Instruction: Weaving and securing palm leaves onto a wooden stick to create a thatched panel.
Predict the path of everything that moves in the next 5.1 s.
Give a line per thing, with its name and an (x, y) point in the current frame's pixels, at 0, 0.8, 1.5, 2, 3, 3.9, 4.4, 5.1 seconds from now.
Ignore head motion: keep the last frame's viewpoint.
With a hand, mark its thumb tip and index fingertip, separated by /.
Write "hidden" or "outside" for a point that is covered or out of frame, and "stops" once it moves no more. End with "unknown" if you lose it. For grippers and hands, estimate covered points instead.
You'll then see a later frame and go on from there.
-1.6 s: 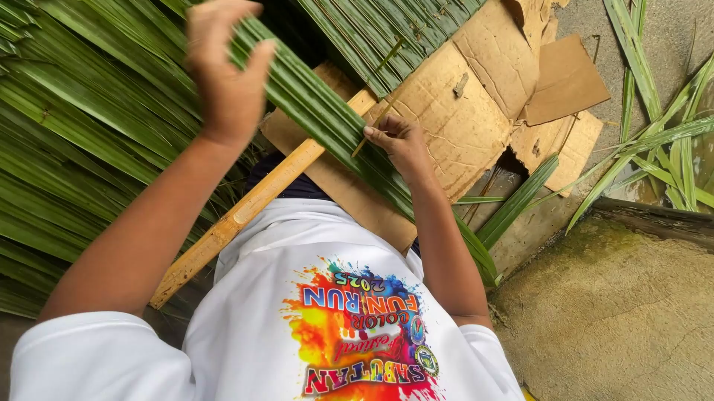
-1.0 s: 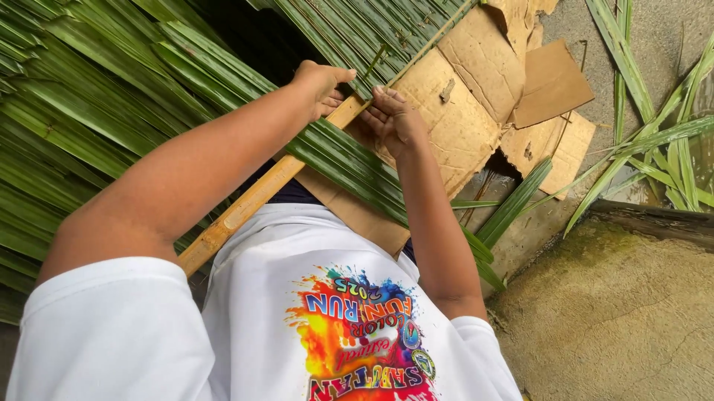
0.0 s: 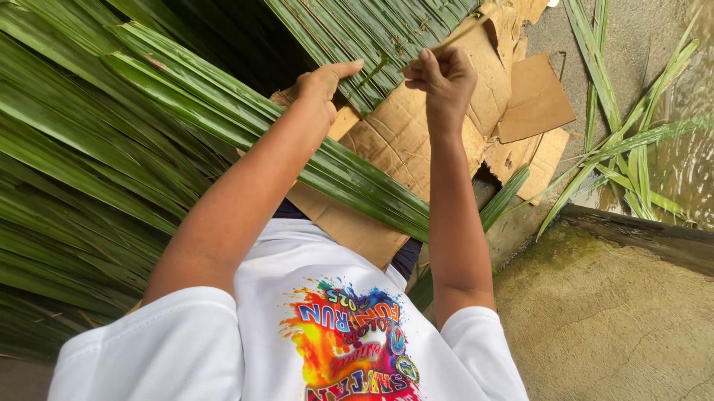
thatched palm panel on a wooden stick: (363, 42) (358, 40) (360, 38) (359, 37) (363, 22) (383, 13) (382, 13) (372, 14)
thin tan binding strip: (448, 42) (424, 24) (418, 16) (424, 14) (416, 6) (401, 8) stops
long green and yellow binding strip: (375, 69) (375, 69) (375, 69) (375, 69) (375, 69) (375, 69) (402, 32) (370, 39)
left hand: (364, 64)/(329, 81) (365, 69)/(340, 77) (365, 68)/(340, 77) (365, 67)/(336, 78) (366, 60)/(347, 71) (371, 33)/(332, 35) (376, 25)/(333, 31) (361, 45)/(329, 42)
right hand: (422, 50)/(422, 56) (393, 46)/(397, 50) (387, 44)/(392, 50) (389, 41)/(395, 48) (379, 53)/(384, 56) (402, 81)/(400, 80) (380, 95)/(377, 98) (378, 69)/(377, 72)

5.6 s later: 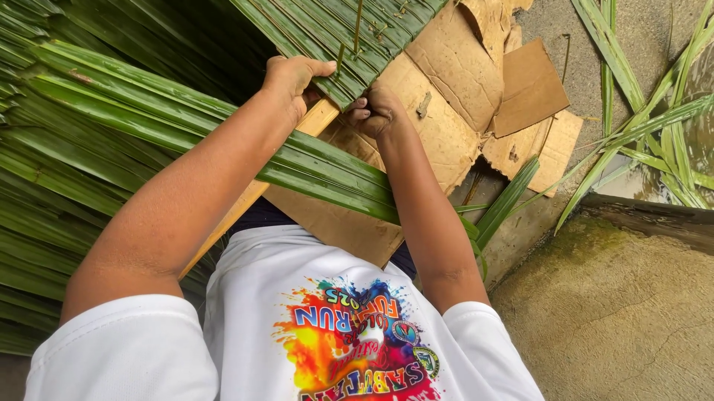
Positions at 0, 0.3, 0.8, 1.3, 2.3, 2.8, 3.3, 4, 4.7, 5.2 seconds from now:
thatched palm panel on a wooden stick: (340, 36) (338, 37) (337, 37) (338, 39) (336, 35) (332, 31) (328, 31) (332, 19) outside outside
long green and yellow binding strip: (339, 60) (335, 63) (338, 60) (342, 68) (336, 88) (334, 94) (302, 131) (412, 56) (363, 59) (367, 64)
left hand: (336, 66)/(303, 62) (335, 67)/(304, 63) (335, 65)/(308, 63) (336, 72)/(300, 67) (337, 75)/(328, 73) (338, 72)/(314, 81) (337, 76)/(316, 82) (323, 61)/(295, 84) (319, 57)/(301, 72) (318, 55)/(303, 67)
right hand: (361, 85)/(351, 81) (360, 82)/(358, 85) (356, 90)/(363, 92) (349, 87)/(346, 90) (334, 95)/(328, 70) (322, 95)/(326, 98) (293, 154)/(294, 152) outside (291, 30)/(299, 32) (298, 33)/(302, 36)

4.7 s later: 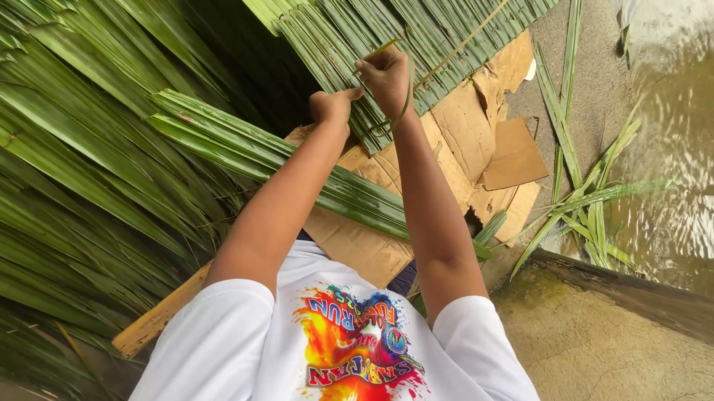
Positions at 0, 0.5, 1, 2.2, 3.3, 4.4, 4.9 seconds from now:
thatched palm panel on a wooden stick: (413, 50) (411, 50) (378, 68) (401, 78) (401, 78) (386, 79) (380, 85)
long green and yellow binding strip: (404, 100) (403, 105) (394, 108) (392, 101) (407, 85) (384, 110) (367, 152)
left hand: (365, 89)/(341, 98) (364, 88)/(345, 93) (361, 85)/(324, 94) (362, 81)/(338, 75) (331, 119)/(317, 135) (379, 123)/(352, 121) (367, 115)/(339, 117)
right hand: (351, 61)/(359, 65) (353, 64)/(357, 68) (411, 72)/(406, 60) (375, 126)/(360, 135) (379, 122)/(373, 120) (369, 155)/(362, 141) (344, 231)/(345, 233)

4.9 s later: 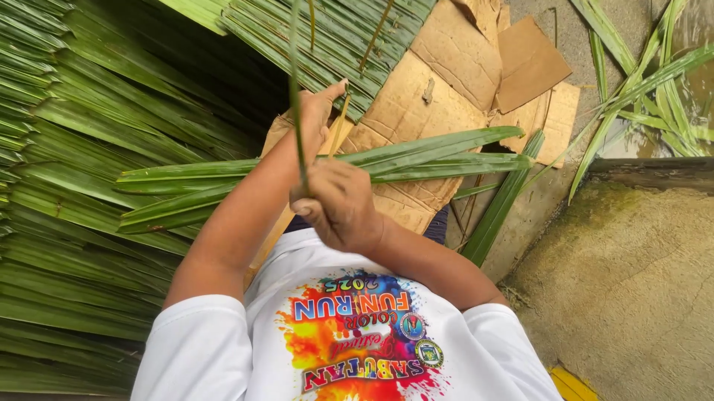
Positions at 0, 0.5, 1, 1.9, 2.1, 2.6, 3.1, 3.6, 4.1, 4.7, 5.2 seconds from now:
thatched palm panel on a wooden stick: (340, 47) (343, 41) (341, 35) (346, 39) (343, 39) (346, 39) (344, 30) (324, 32) (326, 31) (334, 30) (342, 7)
thin tan binding strip: (376, 36) (376, 36) (376, 36) (376, 36) (376, 36) (376, 36) (376, 36) (359, 71) (362, 62) stops
long green and yellow binding strip: (298, 123) (353, 111) (363, 77) (315, 119) (353, 71) (341, 100) (404, 178) stops
left hand: (341, 83)/(319, 96) (351, 87)/(324, 94) (348, 85)/(326, 97) (351, 78)/(317, 90) (352, 85)/(322, 98) (351, 80)/(320, 90) (351, 78)/(316, 89) (351, 79)/(328, 93) (350, 79)/(328, 91) (349, 77)/(330, 92) (320, 91)/(308, 109)
right hand: (291, 212)/(308, 212) (318, 153)/(325, 164) (333, 134)/(321, 129) (329, 160)/(321, 151) (338, 125)/(329, 144) (320, 169)/(330, 195) (374, 168)/(339, 127) (389, 33)/(382, 42) (375, 59)/(377, 61) (376, 53)/(373, 54) (366, 65)/(375, 62)

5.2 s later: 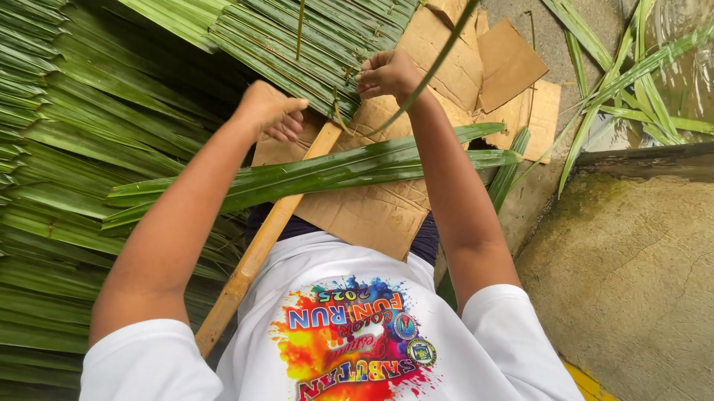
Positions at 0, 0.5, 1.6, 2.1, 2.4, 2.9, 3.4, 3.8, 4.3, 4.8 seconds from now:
left hand: (311, 105)/(300, 123) (344, 82)/(344, 75) (346, 86)/(346, 79) (345, 86)/(342, 79) (344, 85)/(340, 79) (340, 82)/(342, 78) (352, 74)/(353, 62) (365, 65)/(361, 65) (363, 66)/(364, 71) (350, 64)/(353, 57)
right hand: (354, 78)/(362, 75) (357, 69)/(367, 66) (361, 78)/(367, 71) (355, 75)/(359, 67) (366, 76)/(369, 77) (353, 84)/(360, 83) (353, 85)/(368, 78) (365, 56)/(361, 63) (369, 64)/(363, 68) (366, 83)/(370, 83)

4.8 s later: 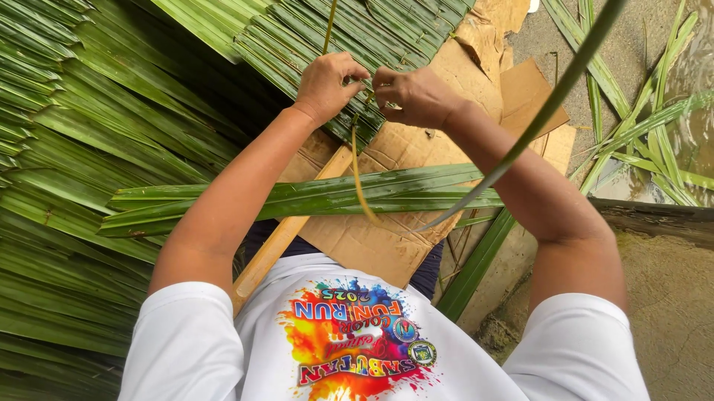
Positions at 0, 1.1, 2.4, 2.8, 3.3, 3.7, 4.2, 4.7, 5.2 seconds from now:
bunch of long green palm leaves: (312, 198) (312, 198) (312, 198) (312, 198) (312, 198) (312, 198) (312, 198) (305, 185) (293, 189)
long green and yellow binding strip: (474, 195) (474, 195) (359, 192) (308, 132) (257, 157) (274, 150) (320, 139) (386, 100) (423, 59)
left hand: (365, 85)/(368, 79) (357, 103)/(363, 102) (364, 109)/(360, 104) (364, 109)/(361, 102) (372, 105)/(354, 104) (371, 112)/(357, 106) (350, 85)/(343, 82) (233, 187)/(233, 219) (231, 168)/(225, 175)
right hand: (378, 108)/(382, 108) (370, 111)/(383, 124) (321, 191)/(310, 182) (312, 185)/(325, 205) (290, 224)/(311, 238) (297, 220)/(315, 237) (305, 216)/(290, 205) (347, 178)/(359, 159) (346, 205)/(363, 190)

